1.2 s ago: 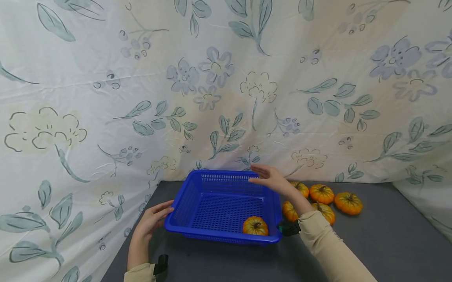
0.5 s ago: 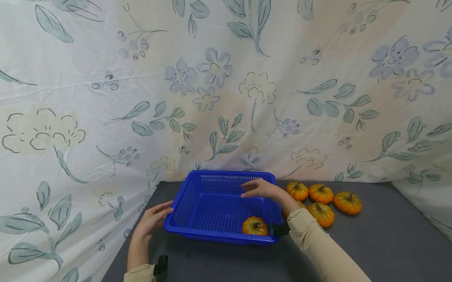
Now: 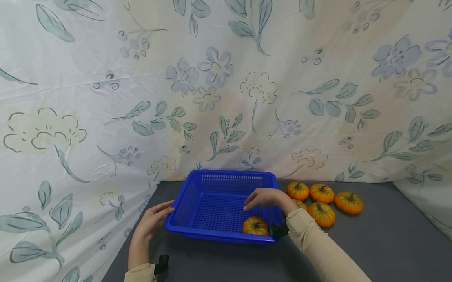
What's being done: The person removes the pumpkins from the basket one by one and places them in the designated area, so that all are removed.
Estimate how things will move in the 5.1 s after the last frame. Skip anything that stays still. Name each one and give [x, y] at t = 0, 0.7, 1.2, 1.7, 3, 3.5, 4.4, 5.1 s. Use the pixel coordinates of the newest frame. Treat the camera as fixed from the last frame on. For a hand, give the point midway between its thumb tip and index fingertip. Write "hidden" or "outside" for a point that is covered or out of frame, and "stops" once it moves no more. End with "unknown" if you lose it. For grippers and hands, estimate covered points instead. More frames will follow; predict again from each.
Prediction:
small orange pumpkin: [256, 228] [256, 228] [254, 228] [252, 228] [244, 227] [241, 225] [238, 203] [252, 196]
right hand: [245, 209] [249, 220] [252, 220] [252, 220] [246, 226] [245, 222] [243, 201] [258, 194]

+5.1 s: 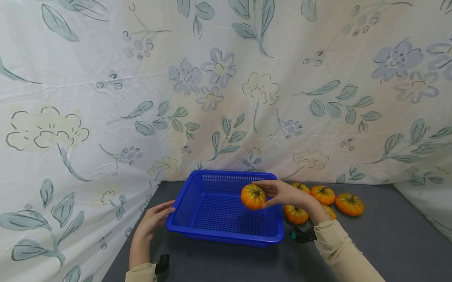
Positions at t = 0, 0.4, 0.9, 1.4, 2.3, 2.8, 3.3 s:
small orange pumpkin: [254, 197] [268, 195] [285, 196] [307, 199] [335, 208] [347, 217] [353, 224]
right hand: [259, 194] [273, 194] [291, 195] [314, 198] [344, 206] [357, 217] [362, 223]

